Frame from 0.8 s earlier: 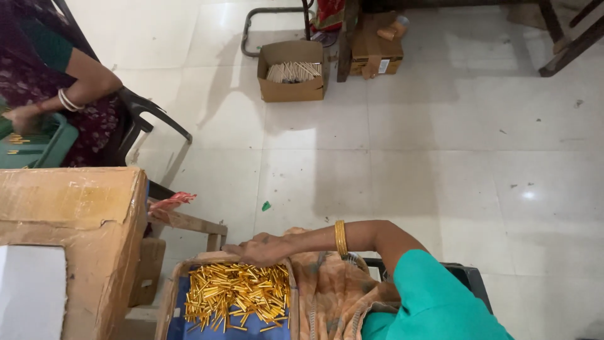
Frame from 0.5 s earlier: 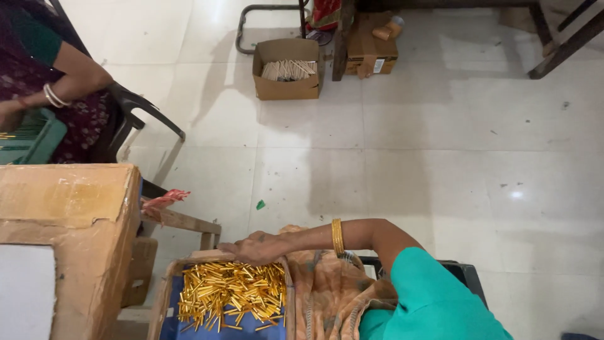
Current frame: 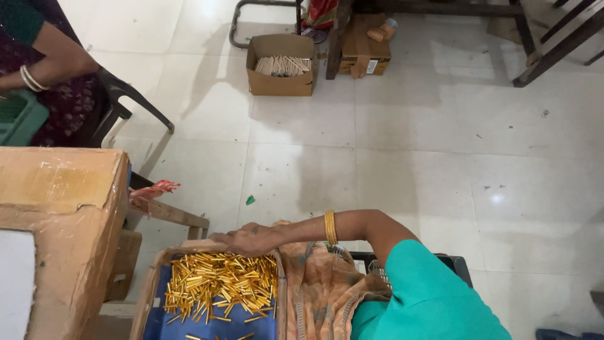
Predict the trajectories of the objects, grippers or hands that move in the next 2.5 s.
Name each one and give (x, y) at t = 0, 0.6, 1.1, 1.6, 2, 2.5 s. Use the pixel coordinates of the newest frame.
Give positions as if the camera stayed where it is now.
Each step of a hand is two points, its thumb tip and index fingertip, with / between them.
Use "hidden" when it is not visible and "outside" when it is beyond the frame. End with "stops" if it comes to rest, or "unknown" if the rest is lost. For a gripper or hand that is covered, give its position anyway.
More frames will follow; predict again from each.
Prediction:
right hand: (228, 252)/(212, 237) (211, 263)/(197, 258) outside (179, 334)/outside outside outside

